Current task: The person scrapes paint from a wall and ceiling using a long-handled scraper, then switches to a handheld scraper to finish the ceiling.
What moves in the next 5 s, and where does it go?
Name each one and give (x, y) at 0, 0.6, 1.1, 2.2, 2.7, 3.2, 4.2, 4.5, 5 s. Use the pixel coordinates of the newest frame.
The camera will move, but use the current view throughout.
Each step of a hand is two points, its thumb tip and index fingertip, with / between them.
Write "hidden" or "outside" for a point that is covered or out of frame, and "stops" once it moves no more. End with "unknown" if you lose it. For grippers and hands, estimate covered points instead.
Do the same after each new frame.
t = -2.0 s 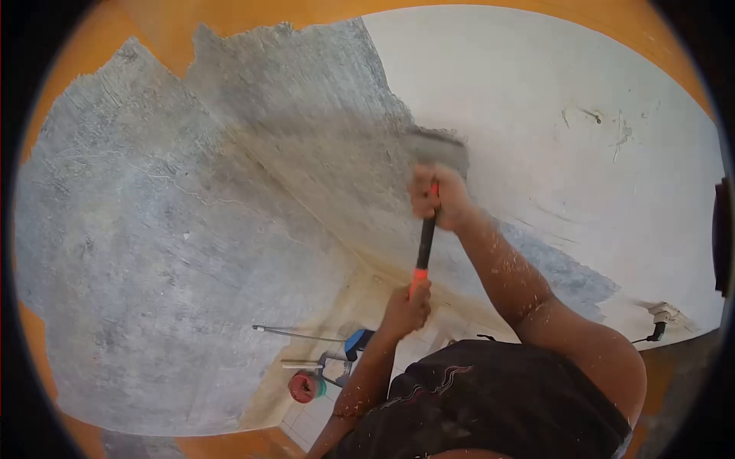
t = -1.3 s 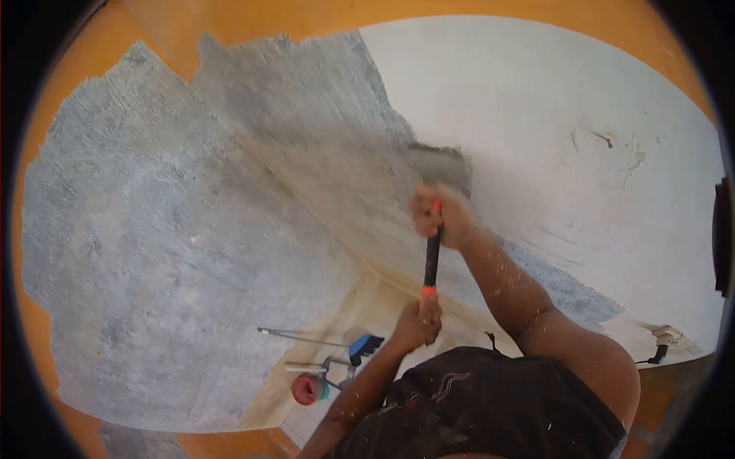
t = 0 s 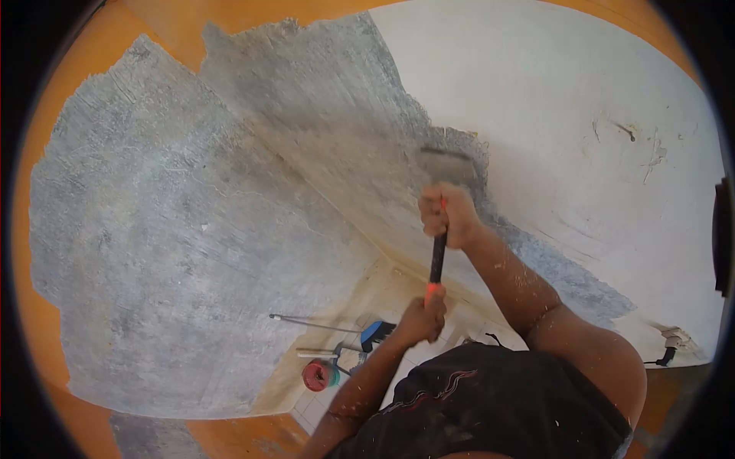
long-handled scraper with orange and black handle: (440, 241) (427, 223) (434, 231) (436, 224) (439, 232) (448, 245) (447, 248) (445, 243) (439, 235)
left hand: (443, 288)/(437, 314) (425, 276)/(420, 305) (431, 283)/(424, 312) (432, 283)/(426, 311) (433, 288)/(427, 311) (445, 297)/(442, 319) (448, 301)/(443, 322) (444, 298)/(439, 320) (404, 316)/(422, 302)
right hand: (426, 185)/(444, 198) (415, 169)/(433, 183) (422, 181)/(439, 195) (428, 175)/(448, 186) (433, 179)/(453, 193) (440, 197)/(459, 208) (437, 204)/(456, 213) (434, 192)/(452, 204) (435, 170)/(450, 186)

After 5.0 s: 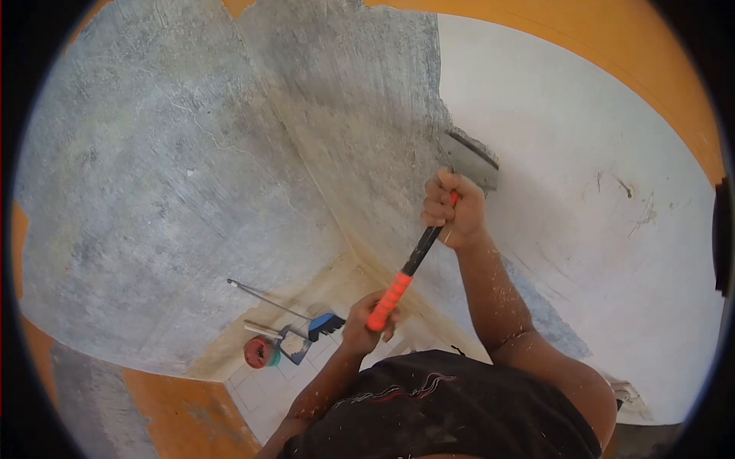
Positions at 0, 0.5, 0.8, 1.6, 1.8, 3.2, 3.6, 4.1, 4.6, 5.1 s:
long-handled scraper with orange and black handle: (431, 235) (426, 233) (418, 224) (415, 217) (418, 213) (414, 228) (415, 193) (406, 192) (409, 204) (408, 223)
left hand: (377, 306)/(394, 298) (377, 302)/(386, 294) (319, 310)/(365, 284) (313, 294)/(361, 283) (327, 281)/(370, 277) (338, 281)/(363, 266) (351, 261)/(381, 249) (341, 256)/(361, 245) (344, 261)/(362, 256) (338, 268)/(351, 277)
right hand: (446, 174)/(454, 193) (452, 156)/(447, 184) (448, 151)/(449, 184) (433, 151)/(440, 182) (431, 143)/(440, 171) (433, 159)/(440, 189) (445, 103)/(453, 138) (430, 113)/(437, 146) (435, 135)/(439, 166) (438, 155)/(442, 186)

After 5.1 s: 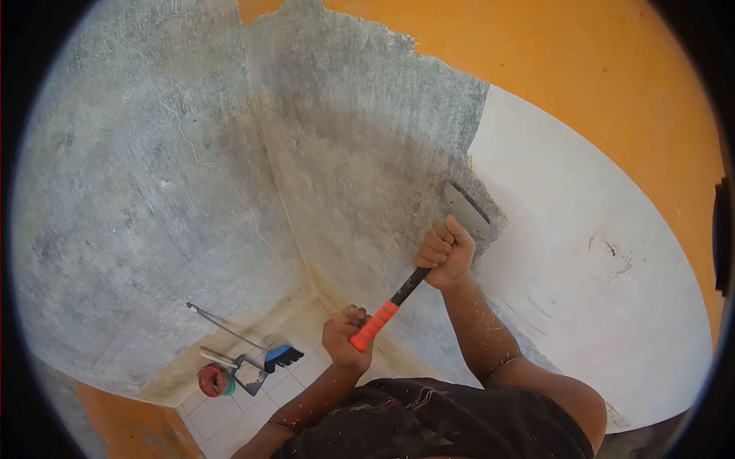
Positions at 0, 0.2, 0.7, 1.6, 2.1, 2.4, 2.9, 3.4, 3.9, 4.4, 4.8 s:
long-handled scraper with orange and black handle: (420, 273) (426, 260) (431, 274) (437, 279) (448, 257) (437, 275) (443, 251) (445, 245) (436, 267) stops
left hand: (340, 312)/(354, 321) (335, 305)/(353, 307) (343, 319)/(367, 317) (358, 323)/(383, 324) (363, 310)/(393, 309) (367, 325)/(393, 324) (366, 309)/(392, 299) (338, 303)/(369, 289) (349, 322)/(377, 316) (340, 320)/(366, 318) (343, 320)/(370, 323)
right hand: (456, 212)/(457, 241) (461, 198)/(461, 229) (464, 213)/(464, 243) (459, 215)/(464, 242) (475, 188)/(480, 217) (456, 211)/(464, 236) (462, 183)/(469, 213) (481, 173)/(483, 206) (464, 199)/(467, 228) stops

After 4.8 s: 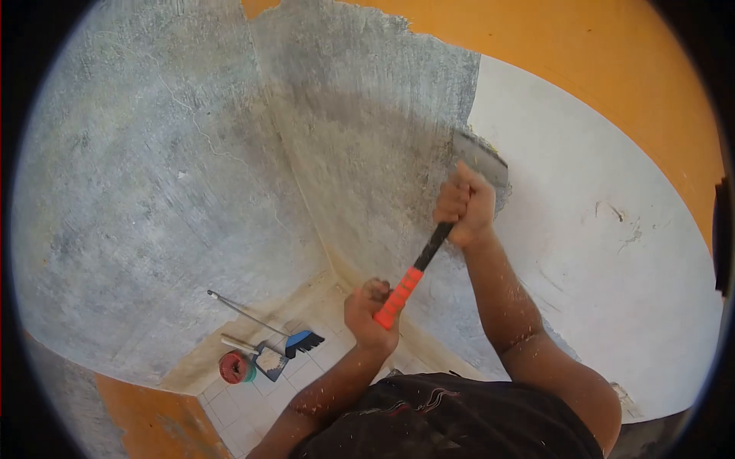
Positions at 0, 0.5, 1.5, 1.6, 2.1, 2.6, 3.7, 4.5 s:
long-handled scraper with orange and black handle: (441, 233) (447, 232) (444, 238) (440, 219) (435, 226) (440, 234) (444, 206) (440, 272)
left hand: (352, 288)/(378, 292) (366, 287)/(389, 286) (377, 285)/(397, 292) (367, 277)/(385, 283) (355, 286)/(374, 287) (384, 288)/(401, 292) (356, 262)/(379, 257) (392, 321)/(401, 318)
right hand: (462, 167)/(470, 196) (467, 163)/(475, 191) (457, 165)/(470, 191) (457, 153)/(468, 182) (454, 156)/(463, 184) (450, 163)/(461, 190) (481, 131)/(481, 162) (467, 222)/(469, 242)

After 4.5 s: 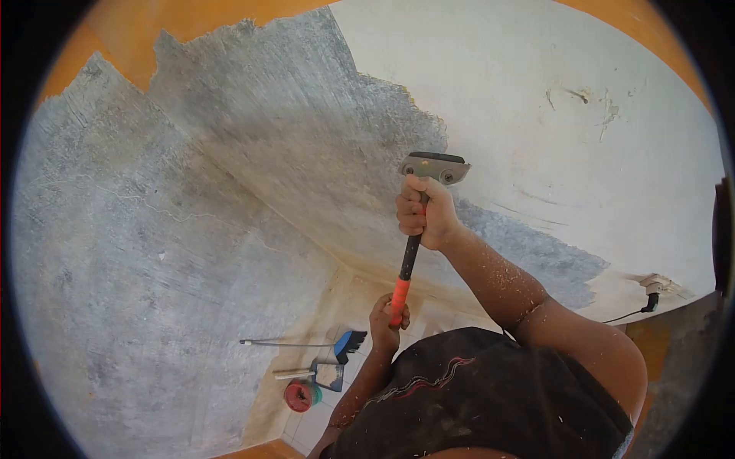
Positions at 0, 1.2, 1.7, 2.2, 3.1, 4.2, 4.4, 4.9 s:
long-handled scraper with orange and black handle: (413, 241) (405, 217) (402, 224) (436, 277) (503, 283) stops
left hand: (391, 307)/(401, 298) (391, 278)/(400, 298) (389, 284)/(394, 306) (434, 314)/(425, 321) (498, 316)/(487, 321) (500, 316)/(488, 323) (494, 318)/(483, 324) (488, 320)/(476, 326)
right hand: (412, 180)/(425, 199) (399, 152)/(418, 168) (398, 166)/(417, 179) (428, 247)/(439, 254) (505, 252)/(515, 262) (497, 248)/(513, 259) (497, 250)/(510, 259) (501, 247)/(517, 258)

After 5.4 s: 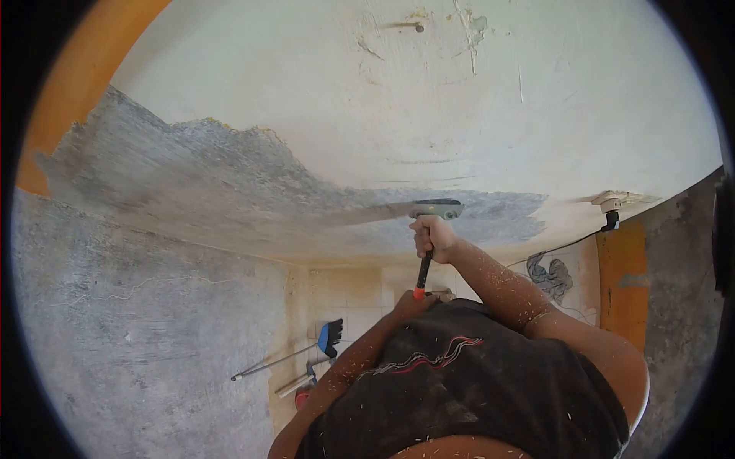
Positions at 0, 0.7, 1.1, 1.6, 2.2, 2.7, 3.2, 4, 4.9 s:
long-handled scraper with orange and black handle: (427, 256) (421, 253) (424, 256) (428, 257) (426, 267) (402, 280) (408, 269) (425, 261) (410, 253)
left hand: (434, 294)/(425, 304) (428, 292)/(418, 300) (427, 294)/(417, 303) (431, 297)/(423, 306) (420, 308)/(412, 306) (378, 325)/(376, 320) (396, 305)/(401, 317) (429, 303)/(427, 315) (427, 297)/(426, 310)
right hand: (413, 224)/(432, 230) (406, 218)/(427, 225) (411, 222)/(432, 230) (413, 221)/(431, 231) (418, 240)/(427, 245) (423, 233)/(418, 257) (398, 230)/(416, 238) (409, 233)/(420, 236) (387, 226)/(402, 227)

